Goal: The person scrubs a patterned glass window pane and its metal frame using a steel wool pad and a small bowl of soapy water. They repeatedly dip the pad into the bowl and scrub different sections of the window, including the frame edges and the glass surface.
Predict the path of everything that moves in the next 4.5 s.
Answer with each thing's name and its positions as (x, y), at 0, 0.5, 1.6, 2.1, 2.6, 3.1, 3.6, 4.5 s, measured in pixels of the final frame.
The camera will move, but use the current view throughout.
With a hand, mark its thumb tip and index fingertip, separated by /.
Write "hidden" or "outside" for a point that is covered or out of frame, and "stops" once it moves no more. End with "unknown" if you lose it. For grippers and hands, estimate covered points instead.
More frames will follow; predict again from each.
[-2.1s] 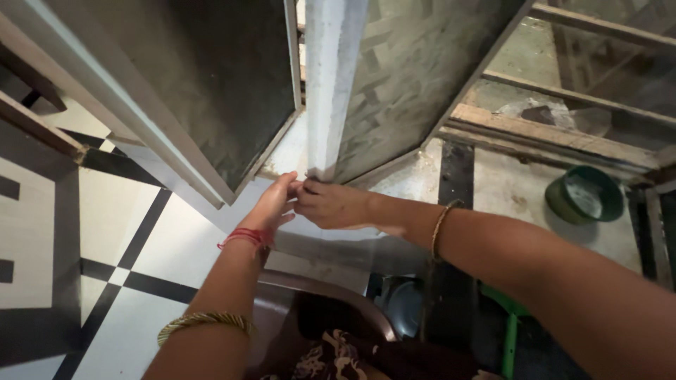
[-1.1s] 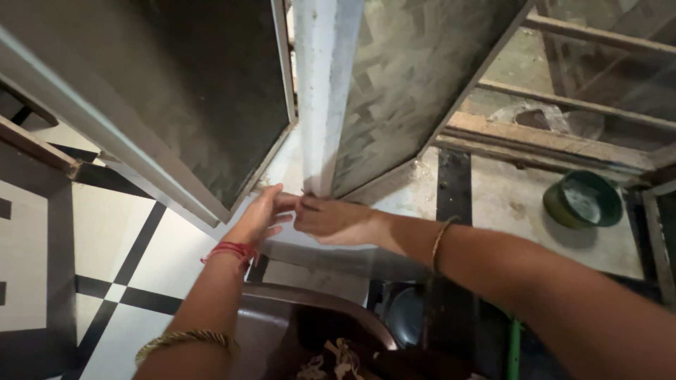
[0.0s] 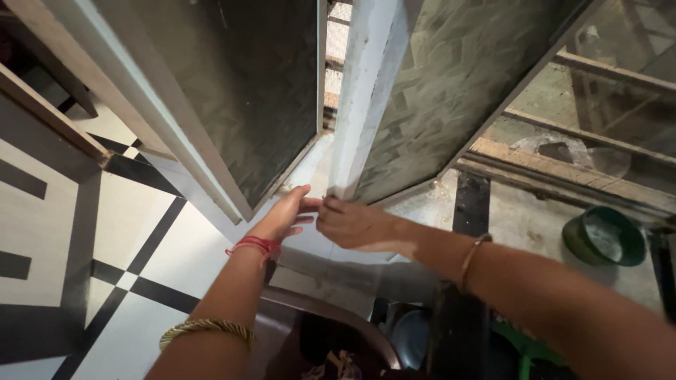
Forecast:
steel wool pad: (332, 198) (337, 188) (322, 216) (404, 214) (371, 206) (348, 218) (372, 201) (340, 219)
metal-framed patterned glass window panel: (449, 79) (458, 63) (435, 68) (421, 85) (406, 100) (406, 97) (407, 95) (412, 90)
left hand: (305, 188)/(322, 204) (306, 181)/(324, 199) (300, 196)/(313, 203) (328, 226)/(318, 212) (330, 219)/(330, 201) (338, 216)/(330, 205) (329, 217)/(325, 207) (327, 214)/(331, 199)
right hand: (342, 231)/(331, 222) (344, 222)/(331, 210) (334, 246)/(322, 237) (402, 203)/(406, 209) (362, 205)/(367, 205) (342, 231)/(347, 216) (373, 197)/(374, 202) (338, 212)/(338, 210)

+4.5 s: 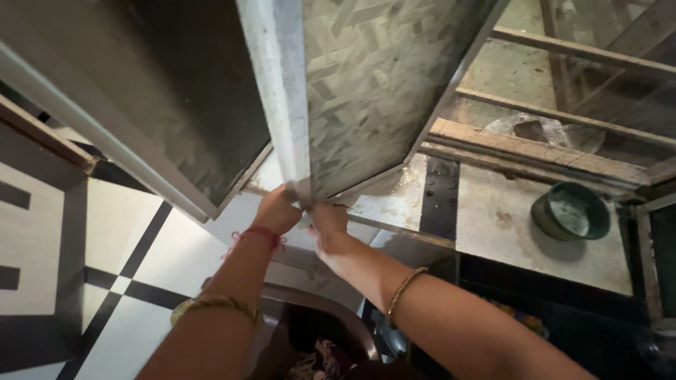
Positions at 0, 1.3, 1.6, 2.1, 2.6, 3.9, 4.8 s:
steel wool pad: (314, 211) (350, 193) (397, 169) (355, 192) (387, 176) (355, 192) (449, 170)
metal-framed patterned glass window panel: (375, 74) (363, 70) (360, 71) (369, 73) (367, 69) (364, 59) (429, 12)
left hand: (298, 207)/(302, 191) (327, 214)/(327, 223) (334, 204)/(333, 203) (348, 195)/(346, 194) (342, 203)/(345, 192) (351, 204)/(354, 192) (450, 177)/(440, 161)
right hand: (312, 204)/(312, 203) (352, 191)/(352, 196) (400, 163)/(398, 174) (346, 186)/(345, 190) (387, 171)/(384, 173) (355, 192)/(354, 194) (465, 176)/(451, 168)

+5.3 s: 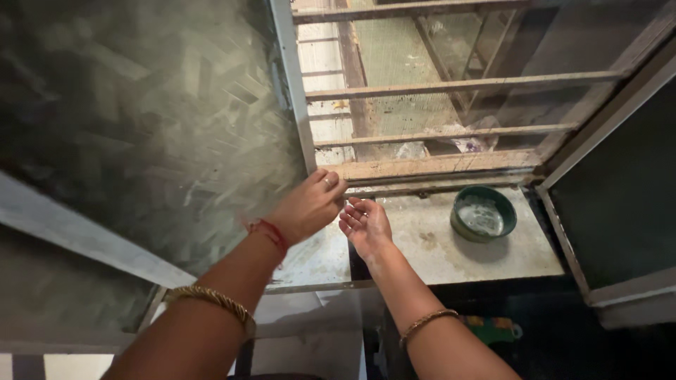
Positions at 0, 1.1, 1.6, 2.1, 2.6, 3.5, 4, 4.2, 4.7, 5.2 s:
steel wool pad: (336, 186) (329, 161) (318, 197) (323, 149) (315, 132) outside outside (314, 34) (355, 60) (340, 107)
metal-framed patterned glass window panel: (158, 121) (158, 121) (158, 121) (158, 121) (158, 121) (152, 76) (157, 70) (165, 63) (143, 46) (161, 49)
left hand: (329, 206)/(330, 201) (321, 196)/(322, 187) (316, 220)/(314, 214) (312, 182)/(313, 172) (307, 167)/(307, 159) (283, 51)/(294, 30) (296, 52)/(300, 28) (307, 88)/(311, 65) (344, 95)/(349, 62) (315, 94)/(319, 79)
right hand: (361, 203)/(353, 201) (354, 205)/(348, 204) (357, 206)/(350, 207) (339, 202)/(333, 203) (340, 206)/(333, 208) (333, 196)/(325, 194) (337, 174)/(331, 169) (337, 166)/(333, 164) (316, 122)/(342, 65) (325, 113)/(325, 99)

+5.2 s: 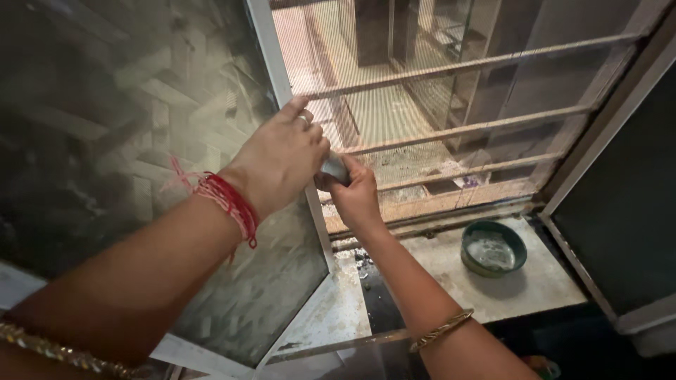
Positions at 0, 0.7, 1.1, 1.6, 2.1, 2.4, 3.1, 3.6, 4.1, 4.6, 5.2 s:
steel wool pad: (333, 168) (339, 219) (337, 214) (339, 254) (350, 239) (343, 258) (342, 248) (315, 148) outside outside hidden
metal-framed patterned glass window panel: (164, 137) (192, 158) (183, 167) (201, 162) (212, 168) (217, 171) (211, 183) (123, 131) outside outside outside
left hand: (308, 161)/(310, 147) (324, 201)/(318, 206) (323, 217)/(316, 223) (331, 237)/(323, 241) (337, 241)/(332, 248) (339, 241)/(330, 244) (324, 245)/(331, 235) (287, 188)/(292, 163) (160, 3)/outside outside unknown
right hand: (318, 175)/(318, 162) (342, 229)/(335, 215) (325, 218)/(318, 210) (339, 261)/(334, 242) (345, 250)/(336, 237) (346, 265)/(339, 247) (332, 256)/(333, 240) (315, 162)/(303, 141) outside outside unknown

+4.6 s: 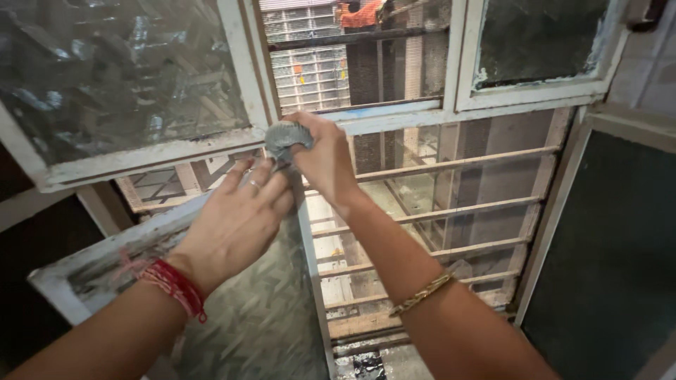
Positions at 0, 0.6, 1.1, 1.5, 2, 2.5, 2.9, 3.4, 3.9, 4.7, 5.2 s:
steel wool pad: (286, 140) (247, 179) (81, 242) (240, 165) (51, 239) (195, 180) (249, 176) (188, 216) (123, 337) (187, 236) (191, 240)
metal-framed patterned glass window panel: (227, 311) (220, 314) (196, 309) (172, 319) (202, 304) (165, 326) (169, 325) (174, 306) (181, 305) (121, 326) (131, 332)
left hand: (272, 219)/(289, 188) (153, 170)/(169, 194) (83, 114)/(156, 191) (38, 122)/(114, 186) (48, 159)/(98, 229) (98, 248)/(87, 244) (87, 258)/(70, 235) (20, 276)/(58, 257) (38, 283)/(48, 264) (97, 308)/(64, 268) (149, 316)/(78, 263)
right hand: (297, 147)/(286, 123) (266, 182)/(239, 169) (122, 238)/(77, 218) (262, 169)/(242, 147) (75, 259)/(55, 217) (207, 182)/(195, 168) (253, 190)/(242, 154) (181, 231)/(194, 194) (125, 356)/(75, 358) (180, 253)/(167, 238) (134, 299)/(134, 273)

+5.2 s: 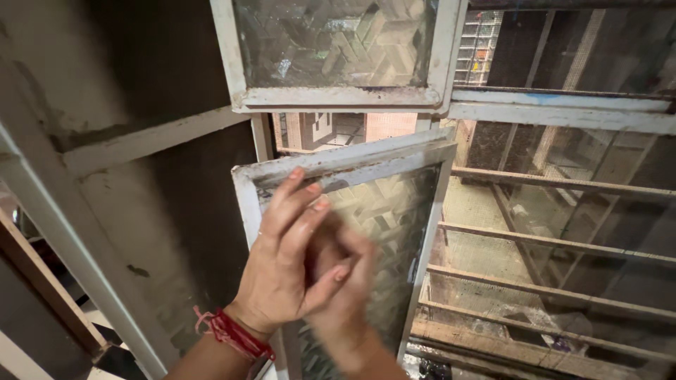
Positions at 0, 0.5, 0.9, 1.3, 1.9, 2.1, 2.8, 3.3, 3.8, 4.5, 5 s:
steel wool pad: (370, 205) (374, 210) (410, 196) (391, 219) (397, 217) (347, 252) (425, 189) (377, 226) (430, 215) (421, 258) (421, 264)
metal-framed patterned glass window panel: (343, 274) (346, 269) (354, 272) (356, 270) (360, 266) (362, 262) (378, 253) (385, 250) (391, 240) stops
left hand: (348, 265)/(322, 201) (359, 272)/(337, 202) (364, 283)/(346, 213) (366, 290)/(346, 213) (362, 283)/(353, 215) (364, 282)/(353, 215) (356, 279)/(355, 221) (379, 283)/(374, 225) (388, 287)/(394, 240) (387, 287)/(396, 246) (397, 294)/(405, 251)
right hand: (322, 245)/(326, 221) (365, 232)/(375, 211) (398, 204)/(419, 182) (380, 224)/(394, 206) (384, 226)/(405, 202) (320, 262)/(334, 227) (406, 197)/(430, 174) (371, 249)/(373, 225) (415, 231)/(436, 207) (419, 266)/(434, 246) (339, 322)/(365, 299)

